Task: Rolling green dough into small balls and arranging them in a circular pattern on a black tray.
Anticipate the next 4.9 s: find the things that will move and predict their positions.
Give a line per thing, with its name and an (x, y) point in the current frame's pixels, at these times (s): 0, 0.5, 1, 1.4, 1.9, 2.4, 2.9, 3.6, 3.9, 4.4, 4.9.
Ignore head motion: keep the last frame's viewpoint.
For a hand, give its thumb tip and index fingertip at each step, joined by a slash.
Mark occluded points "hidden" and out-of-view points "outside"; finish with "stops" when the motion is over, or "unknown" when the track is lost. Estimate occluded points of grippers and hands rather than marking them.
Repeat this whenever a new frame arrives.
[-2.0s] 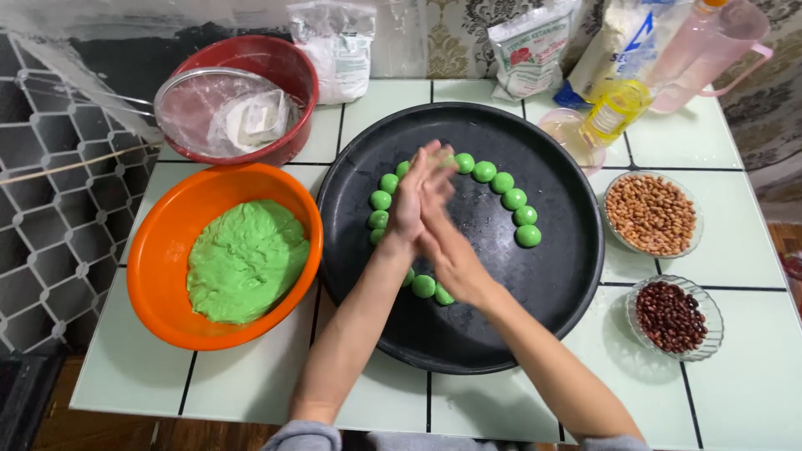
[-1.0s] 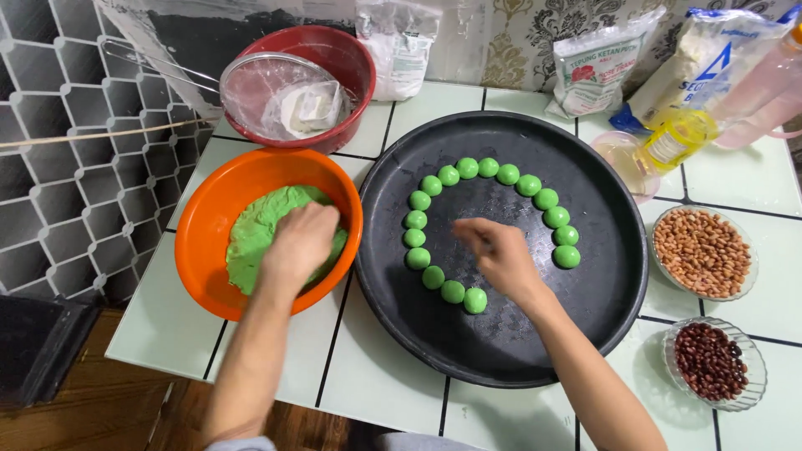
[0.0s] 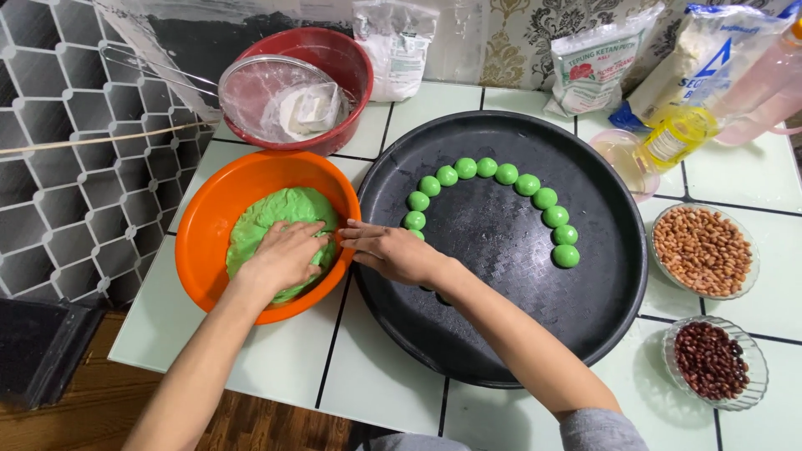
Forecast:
left hand: (314, 270)/(328, 239) (332, 252)/(338, 206) (448, 239)/(449, 231) (640, 194)/(633, 178) (642, 181)/(622, 180) (522, 115)/(519, 116) (418, 124)/(418, 123) (315, 264)/(322, 254) (309, 244)/(313, 244) (304, 258)/(306, 247) (301, 244)/(303, 245)
right hand: (353, 258)/(339, 246) (355, 261)/(340, 245) (491, 230)/(479, 221) (550, 277)/(526, 264) (569, 278)/(558, 260) (602, 213)/(595, 195) (612, 179)/(615, 175) (342, 233)/(326, 233) (332, 223)/(321, 211) (332, 220)/(331, 218) (333, 223)/(329, 223)

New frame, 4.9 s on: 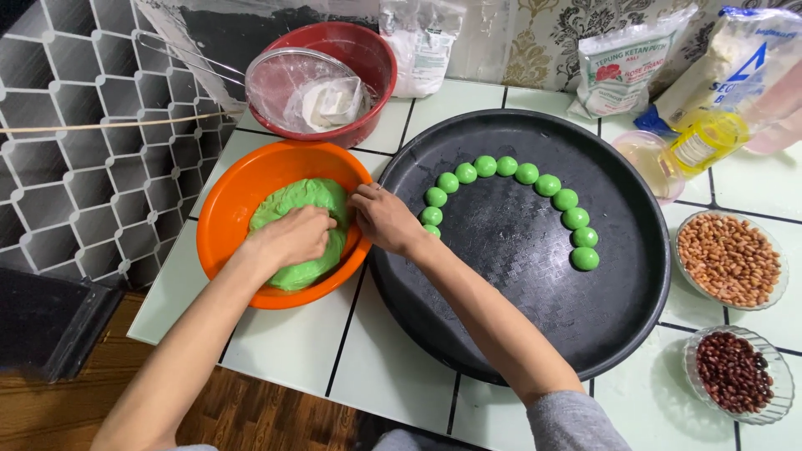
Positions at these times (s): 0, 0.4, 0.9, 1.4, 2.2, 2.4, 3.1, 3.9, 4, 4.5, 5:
small piece of green dough: hidden hidden (299, 186) (264, 137) (383, 197) hidden hidden (308, 182) (290, 164) (259, 112) (491, 189)
left hand: (325, 231)/(326, 232) (303, 207)/(314, 209) (294, 194)/(309, 189) (285, 135)/(281, 101) (373, 173)/(382, 165) (319, 162)/(326, 195) (319, 215)/(341, 211) (297, 185)/(320, 177) (286, 166)/(306, 157) (233, 82)/(249, 89) (481, 177)/(498, 169)
right hand: (357, 211)/(353, 211) (341, 230)/(325, 196) (315, 220)/(327, 219) (326, 247)/(318, 181) (381, 214)/(390, 154) (378, 213)/(369, 186) (368, 214)/(357, 193) (335, 231)/(329, 201) (336, 230)/(328, 205) (353, 223)/(344, 195) (499, 207)/(505, 170)

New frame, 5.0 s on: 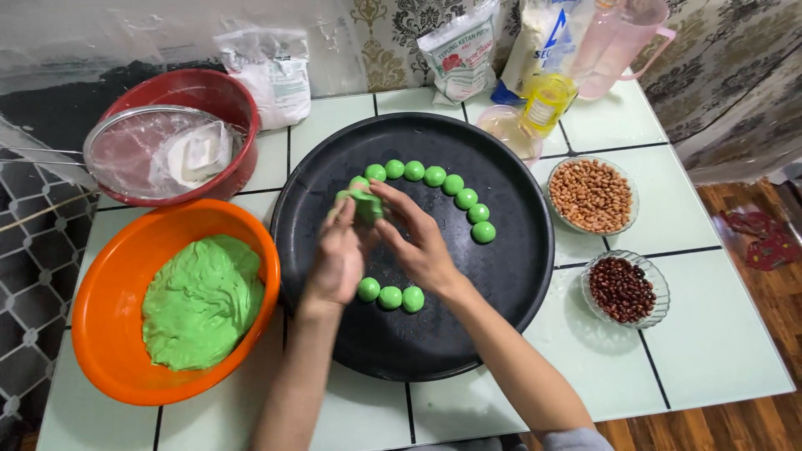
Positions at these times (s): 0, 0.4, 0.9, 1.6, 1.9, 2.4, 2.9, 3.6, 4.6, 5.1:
small piece of green dough: (363, 207) (430, 218) (410, 223) (418, 231) (390, 231) (384, 243) (418, 256) (450, 248) (423, 240) hidden
left hand: (350, 199)/(366, 185) (368, 212)/(423, 199) (361, 236)/(422, 206) (371, 250)/(426, 217) (337, 218)/(379, 184) (371, 218)/(391, 216) (410, 250)/(439, 228) (434, 293)/(446, 235) (423, 234)/(419, 198) (382, 205)/(384, 179)
right hand: (375, 221)/(370, 186) (435, 214)/(440, 189) (408, 232)/(410, 180) (430, 229)/(421, 173) (395, 327)/(378, 247) (427, 268)/(418, 241) (422, 234)/(432, 181) (476, 180)/(489, 143) (459, 227)/(460, 178) (423, 288)/(416, 214)

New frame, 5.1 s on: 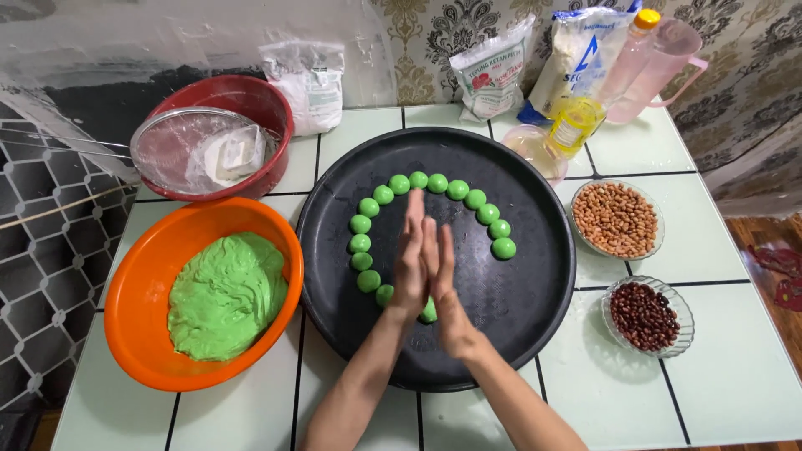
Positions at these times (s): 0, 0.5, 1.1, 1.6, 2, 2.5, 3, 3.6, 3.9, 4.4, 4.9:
small piece of green dough: hidden hidden (425, 250) (458, 257) (466, 245) (468, 253) (477, 255) (428, 246) (397, 254) (398, 261) (399, 267)
left hand: (409, 213)/(411, 189) (421, 221)/(407, 189) (363, 223)/(432, 215) (409, 274)/(465, 245) (410, 289)/(465, 237) (368, 262)/(426, 211) (440, 253)/(424, 230) (395, 242)/(420, 207) (364, 206)/(388, 177) (444, 252)/(409, 188) (359, 212)/(396, 185)
right hand: (447, 295)/(442, 224) (497, 284)/(444, 228) (458, 273)/(450, 235) (477, 206)/(485, 163) (498, 211)/(529, 174) (489, 219)/(470, 204) (491, 224)/(478, 220) (472, 238)/(451, 193) (416, 339)/(407, 267) (435, 246)/(438, 230) (431, 265)/(419, 258)

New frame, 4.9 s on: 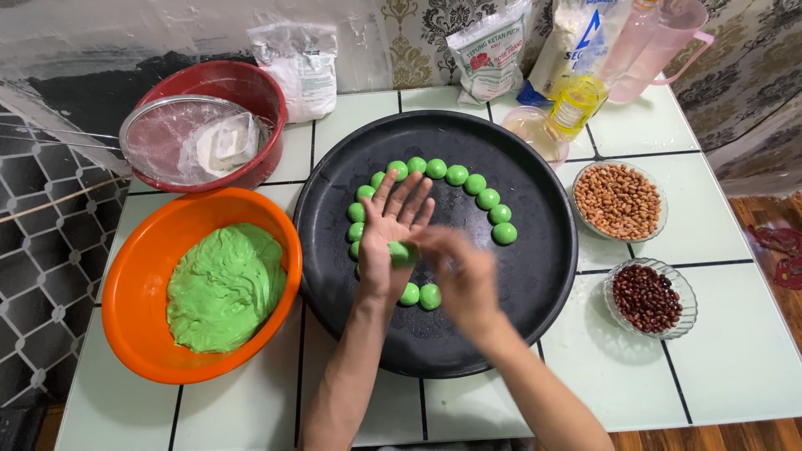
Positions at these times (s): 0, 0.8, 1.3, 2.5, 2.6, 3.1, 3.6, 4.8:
small piece of green dough: (400, 253) (405, 231) (444, 234) (453, 252) (457, 264) (453, 269) (440, 264) (435, 235)
left hand: (358, 198)/(395, 170) (369, 218)/(382, 174) (436, 245)/(441, 213) (434, 261)/(442, 242) (435, 274)/(442, 217) (454, 295)/(436, 215) (441, 274)/(445, 217) (357, 239)/(427, 202)
right hand: (432, 251)/(419, 244) (425, 270)/(424, 210) (460, 214)/(469, 151) (470, 205)/(498, 140) (476, 205)/(499, 141) (491, 213)/(499, 147) (488, 249)/(487, 163) (433, 249)/(461, 204)

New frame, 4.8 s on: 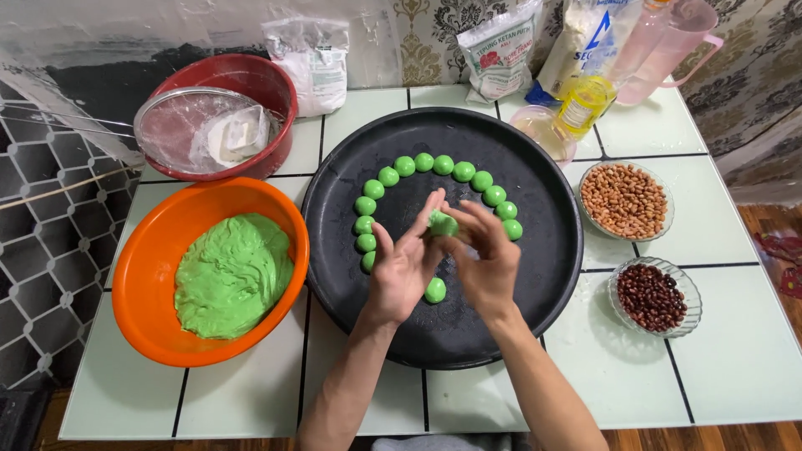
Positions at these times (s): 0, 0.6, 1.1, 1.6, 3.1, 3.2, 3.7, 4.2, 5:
small piece of green dough: (441, 224) (418, 228) (418, 242) (418, 259) (459, 261) (460, 265) (462, 283) (456, 270) (445, 256)
left hand: (364, 226)/(434, 193) (410, 209)/(410, 177) (429, 279)/(466, 241) (362, 214)/(368, 159) (431, 273)/(448, 197) (448, 303)/(462, 211) (443, 303)/(457, 216) (426, 288)/(450, 219) (371, 234)/(420, 184)
right hand: (439, 239)/(467, 195) (419, 301)/(424, 240) (487, 240)/(499, 179) (529, 288)/(489, 220) (471, 250)/(512, 185) (489, 223)/(514, 159) (460, 218)/(502, 159) (469, 228)/(504, 164) (503, 212)/(496, 151)

